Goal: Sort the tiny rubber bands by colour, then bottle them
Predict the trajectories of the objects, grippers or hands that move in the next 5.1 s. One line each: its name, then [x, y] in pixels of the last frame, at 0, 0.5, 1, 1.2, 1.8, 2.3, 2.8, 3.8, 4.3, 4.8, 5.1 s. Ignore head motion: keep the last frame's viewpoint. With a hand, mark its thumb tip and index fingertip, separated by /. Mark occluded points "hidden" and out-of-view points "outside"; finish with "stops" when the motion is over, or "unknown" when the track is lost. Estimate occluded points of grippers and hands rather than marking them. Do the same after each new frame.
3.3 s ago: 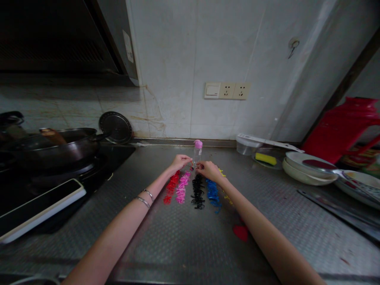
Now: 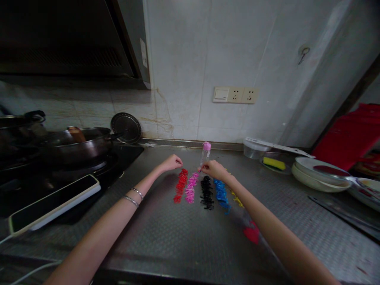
left hand: [182, 166]/[183, 167] [194, 169]/[196, 169] [200, 170]/[199, 171] [199, 169]/[199, 171] [194, 166]/[195, 167] [201, 167]/[202, 168] [227, 174]/[229, 174] [195, 167]/[196, 168] [195, 166]/[196, 168] [200, 171]/[200, 172] [199, 169]/[199, 170]
right hand: [202, 170]/[202, 171] [211, 172]/[207, 171] [220, 174]/[216, 173] [215, 178]/[211, 174] [212, 175]/[204, 174] [219, 168]/[215, 167] [234, 168]/[229, 167] [214, 171]/[214, 171] [213, 169]/[211, 170] [220, 175]/[218, 175] [220, 173]/[216, 172]

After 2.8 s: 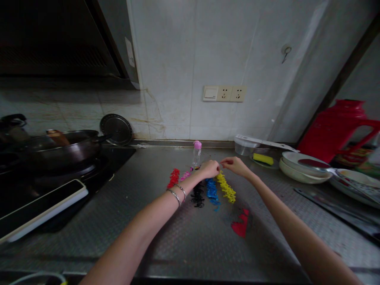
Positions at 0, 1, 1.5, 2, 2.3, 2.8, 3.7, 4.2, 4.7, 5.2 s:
left hand: [217, 172]/[219, 172] [187, 167]/[188, 167] [187, 166]/[188, 167] [192, 170]/[191, 171] [190, 168]/[190, 169] [184, 171]/[186, 171] [173, 163]/[174, 163] [172, 171]/[174, 171] unknown
right hand: [224, 165]/[220, 165] [205, 169]/[205, 169] [204, 167]/[203, 168] [211, 173]/[209, 173] [211, 171]/[208, 171] [206, 168]/[205, 169] [185, 169]/[184, 170] [182, 169]/[181, 170] [182, 169]/[181, 170] [202, 164]/[200, 165]

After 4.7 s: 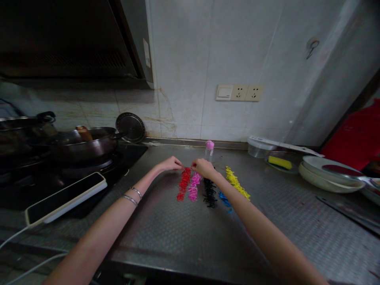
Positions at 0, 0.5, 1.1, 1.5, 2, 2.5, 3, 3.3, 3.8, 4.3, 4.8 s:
right hand: [194, 168]/[192, 169] [214, 164]/[212, 165] [218, 167]/[215, 167] [218, 167]/[216, 169] [216, 172]/[213, 172] [214, 168]/[212, 168] [213, 169]/[211, 169] stops

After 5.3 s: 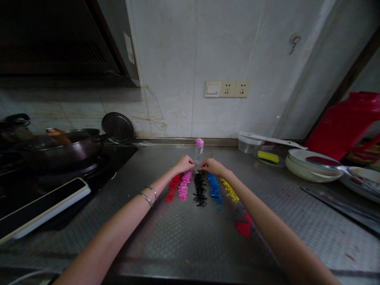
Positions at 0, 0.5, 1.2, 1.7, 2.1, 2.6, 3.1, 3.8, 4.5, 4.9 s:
small clear bottle: [199, 154] [199, 154] [199, 154] [199, 154] [198, 155] [199, 155] [199, 154] [193, 148] [193, 155] [197, 154]
pink bottle cap: [199, 142] [199, 142] [199, 142] [200, 141] [199, 141] [198, 141] [199, 141] [208, 150] [204, 159] [205, 160]
left hand: [194, 166]/[194, 168] [200, 169]/[201, 169] [202, 168]/[203, 170] [204, 156]/[198, 147] [203, 155]/[199, 156] [203, 155]/[198, 155] [203, 155]/[198, 155] [198, 150]/[195, 148] [197, 157]/[195, 154] [201, 160]/[198, 155]
right hand: [202, 169]/[201, 169] [206, 165]/[205, 165] [222, 161]/[220, 159] [198, 143]/[201, 136] [198, 144]/[198, 140] [195, 146]/[200, 142] [199, 146]/[196, 140] [207, 154]/[207, 146] [202, 164]/[202, 156] [205, 163]/[202, 157]

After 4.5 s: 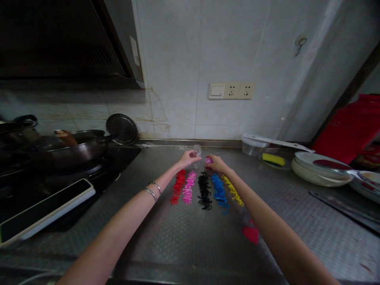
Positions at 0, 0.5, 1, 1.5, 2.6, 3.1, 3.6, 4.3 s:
bunch of red rubber bands: hidden hidden hidden [174, 199] [175, 195] [177, 191] [176, 190] [174, 182]
left hand: [201, 159]/[199, 156] [205, 162]/[202, 157] [204, 164]/[201, 157] [196, 161]/[191, 148] [174, 202]/[177, 193] [176, 196]/[176, 194] [176, 193]/[177, 195] [174, 184]/[175, 186]
right hand: [206, 166]/[205, 158] [209, 165]/[206, 159] [210, 162]/[205, 161] [217, 164]/[210, 156] [211, 182]/[203, 177] [212, 181]/[204, 177] [212, 178]/[205, 171] [197, 161]/[199, 154]

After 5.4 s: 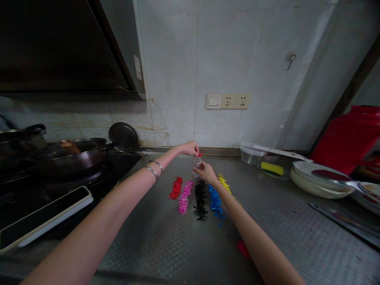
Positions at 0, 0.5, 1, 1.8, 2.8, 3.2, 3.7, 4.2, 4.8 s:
bunch of red rubber bands: [200, 154] [198, 156] [198, 156] [196, 175] stops
bunch of red rubber bands: [174, 195] [174, 195] [174, 195] [174, 195] [174, 194] [175, 192] [175, 190] [179, 169] [197, 152]
left hand: [197, 156]/[198, 157] [196, 158]/[197, 158] [196, 158]/[197, 158] [192, 154]/[194, 155] [174, 199]/[177, 194] [175, 195]/[177, 195] [175, 193]/[174, 195] [176, 171]/[178, 171] [194, 154]/[195, 155]

